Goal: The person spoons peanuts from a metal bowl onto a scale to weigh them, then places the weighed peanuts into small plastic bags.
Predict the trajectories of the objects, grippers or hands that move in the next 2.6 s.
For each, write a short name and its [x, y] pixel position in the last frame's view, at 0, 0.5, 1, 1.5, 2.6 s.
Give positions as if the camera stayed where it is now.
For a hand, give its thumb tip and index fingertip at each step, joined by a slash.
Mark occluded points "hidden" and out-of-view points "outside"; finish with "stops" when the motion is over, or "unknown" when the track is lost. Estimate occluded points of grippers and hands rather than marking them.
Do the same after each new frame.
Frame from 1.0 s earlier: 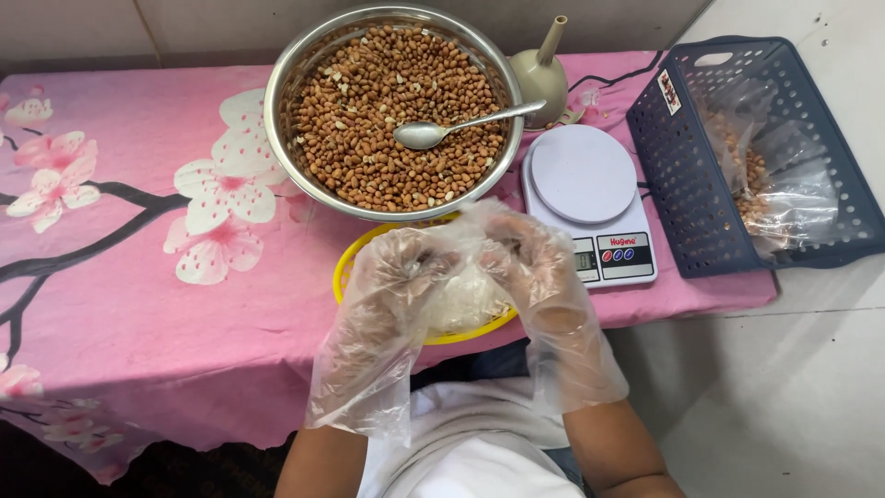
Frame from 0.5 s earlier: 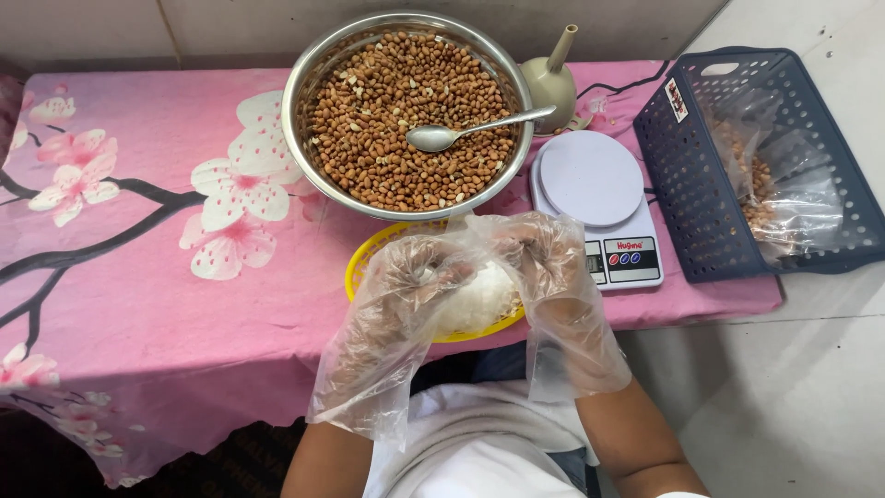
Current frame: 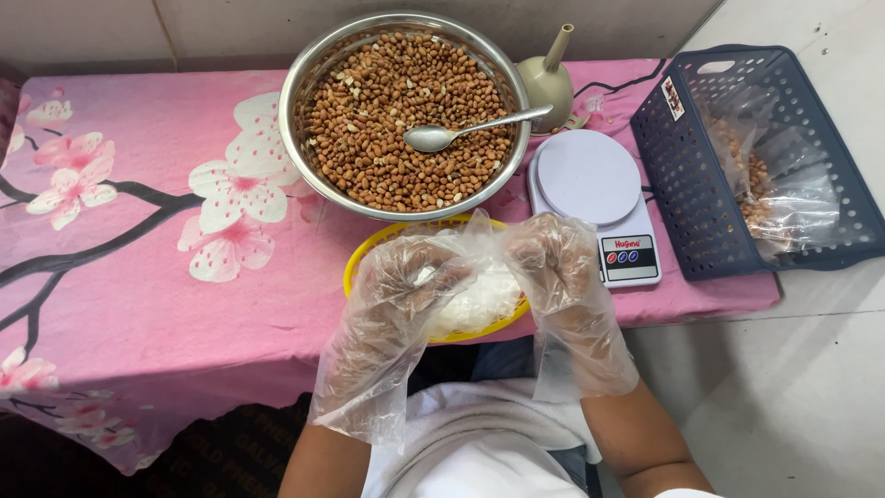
small clear plastic bag: [478, 253] [486, 255] [489, 264] [499, 265] [483, 251]
left hand: [419, 287]/[433, 255] [485, 275]/[475, 261] [466, 275]/[475, 219] [478, 264]/[488, 233] [467, 265]/[478, 261]
right hand: [515, 245]/[516, 246] [513, 246]/[513, 254] [508, 252]/[512, 257] [510, 260]/[502, 254] [550, 152]/[553, 157]

